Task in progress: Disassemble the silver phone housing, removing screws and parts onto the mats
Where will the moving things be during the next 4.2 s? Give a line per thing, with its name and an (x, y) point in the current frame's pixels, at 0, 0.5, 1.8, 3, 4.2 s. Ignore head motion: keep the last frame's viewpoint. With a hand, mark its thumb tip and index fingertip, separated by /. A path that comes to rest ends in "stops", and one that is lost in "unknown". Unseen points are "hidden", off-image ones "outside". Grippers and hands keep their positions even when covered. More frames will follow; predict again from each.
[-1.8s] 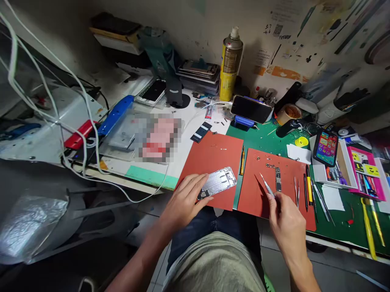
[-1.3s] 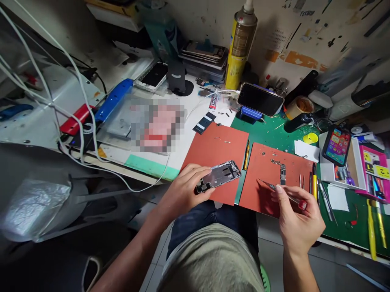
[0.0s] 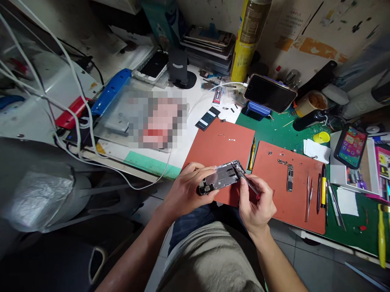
silver screwdriver with red cap: (250, 185) (247, 186) (246, 172) (247, 182) (271, 187)
left hand: (212, 185)/(219, 172) (214, 190)/(217, 172) (215, 182)/(221, 172) (214, 187)/(220, 172) (236, 154)/(238, 159)
right hand: (242, 183)/(250, 176) (239, 181)/(245, 180) (245, 178)/(245, 177) (240, 181)/(246, 179) (272, 185)/(275, 187)

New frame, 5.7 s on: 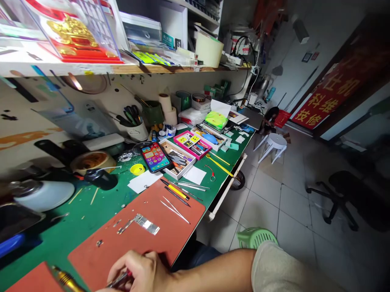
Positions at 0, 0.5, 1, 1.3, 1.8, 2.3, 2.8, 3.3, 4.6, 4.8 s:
silver screwdriver with red cap: (119, 281) (118, 281) outside outside outside outside outside outside outside outside
right hand: outside/(110, 281) outside/(109, 280) outside/(116, 290) outside outside outside outside outside outside outside

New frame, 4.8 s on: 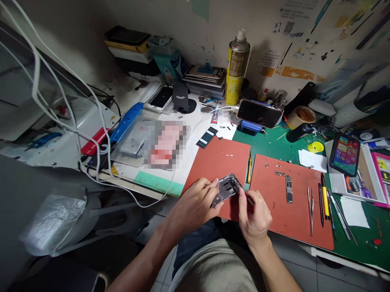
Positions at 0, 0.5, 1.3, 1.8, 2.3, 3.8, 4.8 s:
silver screwdriver with red cap: (246, 195) (246, 197) (248, 194) (249, 195) (248, 195) (276, 208) (275, 206)
left hand: (219, 200)/(222, 191) (217, 198)/(222, 193) (219, 200)/(222, 191) (219, 199)/(222, 192) (219, 199)/(221, 191) (235, 171)/(241, 172) (238, 153)/(243, 155)
right hand: (242, 194)/(243, 194) (241, 195)/(240, 196) (242, 193)/(244, 194) (243, 193)/(245, 194) (242, 194)/(245, 194) (275, 205)/(280, 206) (274, 203)/(278, 204)

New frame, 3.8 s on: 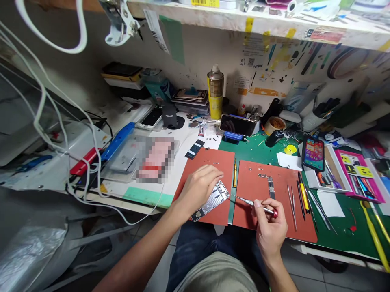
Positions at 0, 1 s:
left hand: (220, 176)/(225, 177) (223, 161)/(228, 162)

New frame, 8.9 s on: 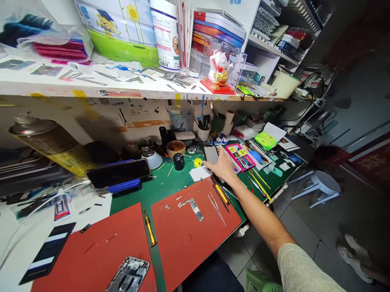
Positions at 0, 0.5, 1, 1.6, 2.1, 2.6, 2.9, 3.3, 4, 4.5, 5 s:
black smartphone with lit screen: (211, 155) (212, 159) (181, 239) (177, 236) (175, 237) (174, 240) (174, 239) (175, 238) stops
right hand: (206, 162)/(217, 149) (208, 170)/(218, 153) (175, 269)/(198, 220) (190, 244)/(186, 222) (184, 260)/(185, 221) (188, 255)/(184, 225) (189, 252)/(183, 226) (188, 253)/(183, 226) (186, 251)/(183, 225) stops

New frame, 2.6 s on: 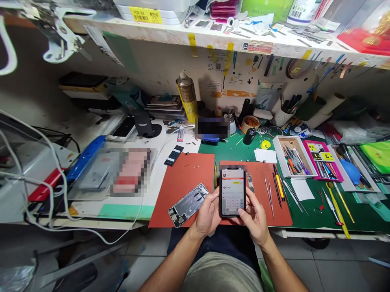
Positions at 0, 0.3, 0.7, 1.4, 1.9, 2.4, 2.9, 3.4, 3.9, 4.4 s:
left hand: (220, 190)/(233, 183) (222, 191)/(233, 183) (229, 206)/(233, 186) (230, 212)/(232, 186) (233, 210)/(233, 186) (231, 211)/(232, 186) (230, 214)/(233, 187) (232, 211)/(232, 186) stops

